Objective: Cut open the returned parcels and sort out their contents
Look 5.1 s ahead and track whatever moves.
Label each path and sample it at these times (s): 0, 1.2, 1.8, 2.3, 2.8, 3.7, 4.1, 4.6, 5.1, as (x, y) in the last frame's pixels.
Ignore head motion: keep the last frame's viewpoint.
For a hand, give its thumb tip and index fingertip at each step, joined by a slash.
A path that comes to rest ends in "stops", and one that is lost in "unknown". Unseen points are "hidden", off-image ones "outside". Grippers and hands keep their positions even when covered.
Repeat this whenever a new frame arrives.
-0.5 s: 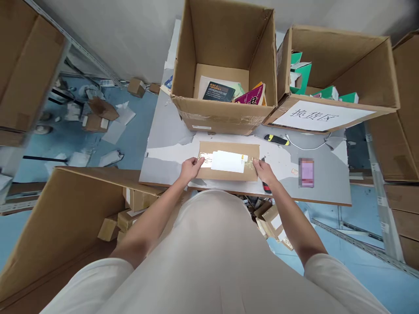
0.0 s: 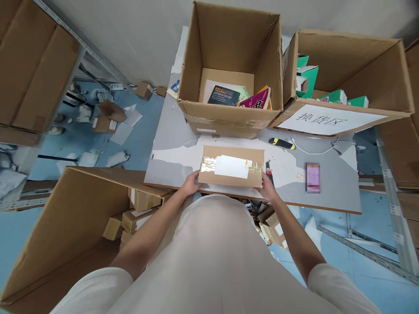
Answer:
small taped cardboard parcel: (231, 167) (228, 165) (231, 166) (231, 163) (230, 162) (230, 163) (231, 162) (232, 165) (236, 159)
red and black utility knife: (270, 175) (270, 175) (270, 175) (269, 179) (257, 156) (218, 159) (269, 165) (308, 171) (296, 166)
left hand: (206, 182)/(205, 172) (203, 177)/(202, 169) (204, 164)/(201, 171) (205, 157)/(202, 166) (216, 180)/(217, 168) (216, 179)/(217, 168) (216, 178)/(216, 169) (218, 180)/(219, 169) (232, 180)/(227, 148)

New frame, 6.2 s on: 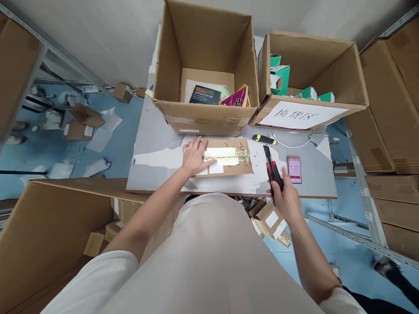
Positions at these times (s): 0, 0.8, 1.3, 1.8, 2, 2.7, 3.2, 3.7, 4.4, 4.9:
small taped cardboard parcel: (219, 157) (209, 159) (209, 160) (205, 159) (207, 159) (206, 159) (206, 160) (207, 157) (214, 167) (214, 166)
red and black utility knife: (273, 171) (237, 156) (239, 184) (243, 144) (252, 163) (243, 169) (241, 193) (246, 168) (248, 162) (247, 179)
left hand: (212, 158)/(205, 141) (192, 174)/(190, 172) (198, 138)/(196, 128) (179, 173)/(174, 169) (194, 176)/(184, 159) (208, 177)/(200, 153) (209, 174)/(200, 152) (195, 179)/(175, 159) (190, 158)/(190, 163) (188, 183)/(189, 173)
right hand: (270, 182)/(271, 173) (237, 161)/(235, 159) (241, 183)/(237, 181) (242, 146)/(241, 140) (248, 164)/(251, 152) (249, 180)/(244, 165) (244, 202)/(239, 185) (244, 173)/(245, 169) (244, 165)/(245, 162) (242, 184)/(244, 176)

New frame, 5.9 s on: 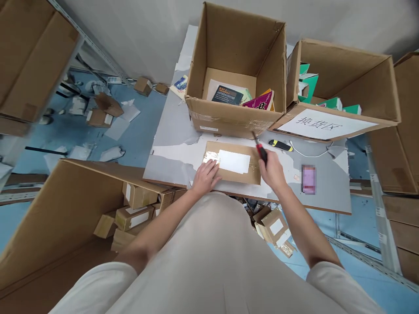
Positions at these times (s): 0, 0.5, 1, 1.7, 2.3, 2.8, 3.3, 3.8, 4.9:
small taped cardboard parcel: (231, 163) (232, 161) (236, 164) (237, 161) (236, 162) (237, 162) (233, 154) (230, 160) (228, 160)
red and black utility knife: (261, 152) (225, 160) (252, 165) (277, 179) (276, 189) (274, 199) (262, 173) (256, 159) (266, 180)
left hand: (218, 176)/(218, 165) (220, 177)/(220, 167) (222, 178)/(222, 168) (228, 181)/(226, 151) (228, 179)/(225, 149) (228, 180)/(226, 149) (233, 176)/(217, 149) (209, 169)/(206, 169) (200, 147)/(199, 145)
right hand: (259, 160)/(258, 150) (235, 164)/(219, 158) (262, 169)/(246, 164) (278, 182)/(278, 172) (276, 192)/(272, 179) (274, 207)/(268, 193) (261, 173)/(261, 171) (256, 159)/(255, 156) (264, 175)/(265, 175)

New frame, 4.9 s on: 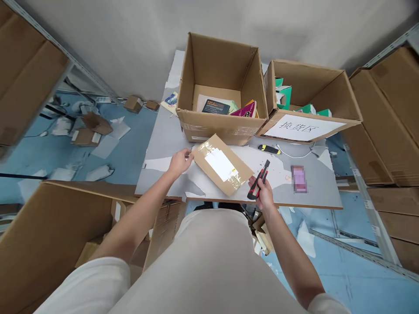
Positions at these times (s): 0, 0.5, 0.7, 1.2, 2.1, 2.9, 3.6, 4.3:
red and black utility knife: (259, 181) (258, 167) (256, 180) (259, 183) (269, 192) (256, 195) stops
left hand: (194, 155)/(193, 154) (200, 174)/(200, 151) (211, 180)/(208, 150) (212, 181)/(208, 151) (212, 181)/(207, 151) (213, 186)/(214, 174) (207, 180)/(206, 161) (199, 158)/(198, 160)
right hand: (257, 176)/(258, 177) (255, 167)/(257, 161) (254, 181)/(259, 169) (255, 185)/(256, 170) (266, 195)/(268, 180) (233, 167)/(236, 149) (232, 156)/(224, 152) (229, 182)/(232, 172)

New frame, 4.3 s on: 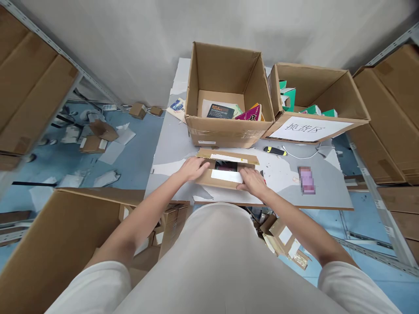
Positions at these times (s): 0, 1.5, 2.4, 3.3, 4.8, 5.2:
small taped cardboard parcel: (227, 168) (229, 166) (227, 166) (228, 165) (229, 154) (229, 154)
green and white product box: hidden (227, 166) (227, 166) (225, 165) (239, 197) (231, 188)
left hand: (208, 163)/(206, 165) (215, 182)/(210, 148) (210, 183)/(203, 148) (211, 183)/(203, 148) (225, 206)/(221, 176) (230, 199)/(228, 174)
right hand: (237, 185)/(240, 176) (249, 174)/(249, 161) (250, 165)/(248, 161) (239, 170)/(233, 153) (245, 209)/(235, 189) (233, 200)/(229, 175)

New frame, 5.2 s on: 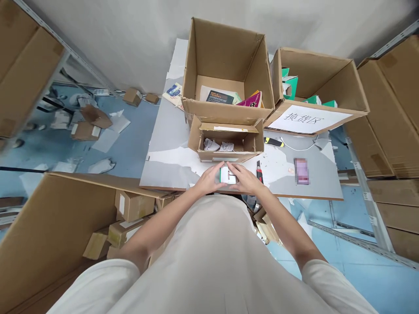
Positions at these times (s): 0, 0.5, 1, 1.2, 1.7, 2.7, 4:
pink bottle: hidden (229, 173) (234, 172) (234, 171) (234, 171) (275, 167) (252, 157)
left hand: (226, 185)/(225, 162) (219, 180)/(224, 165) (235, 181)/(235, 166) (233, 176)/(235, 166) (237, 184)/(236, 165) (237, 186)/(229, 160) (238, 180)/(232, 164)
right hand: (229, 187)/(226, 162) (235, 173)/(233, 165) (242, 163)/(240, 162) (243, 171)/(238, 172) (240, 176)/(236, 174) (306, 171)/(304, 153) (276, 139)/(265, 126)

